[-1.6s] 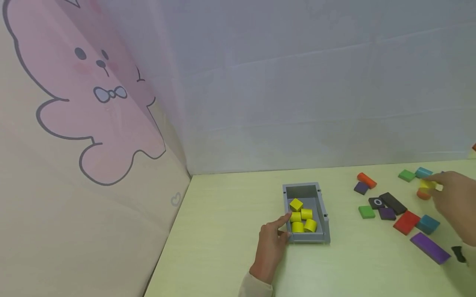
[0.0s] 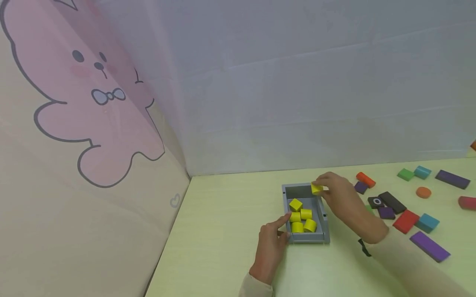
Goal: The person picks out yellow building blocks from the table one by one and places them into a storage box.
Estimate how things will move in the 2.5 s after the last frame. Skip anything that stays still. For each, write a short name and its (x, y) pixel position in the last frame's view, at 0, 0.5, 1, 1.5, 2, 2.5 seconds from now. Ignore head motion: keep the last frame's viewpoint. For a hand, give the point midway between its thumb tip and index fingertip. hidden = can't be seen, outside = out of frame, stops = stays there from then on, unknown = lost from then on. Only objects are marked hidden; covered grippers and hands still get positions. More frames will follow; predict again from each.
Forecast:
yellow building block: (317, 189) (310, 194) (304, 199) (303, 201) hidden hidden
right hand: (316, 192) (308, 197) (304, 200) (302, 203) (301, 205) (301, 207)

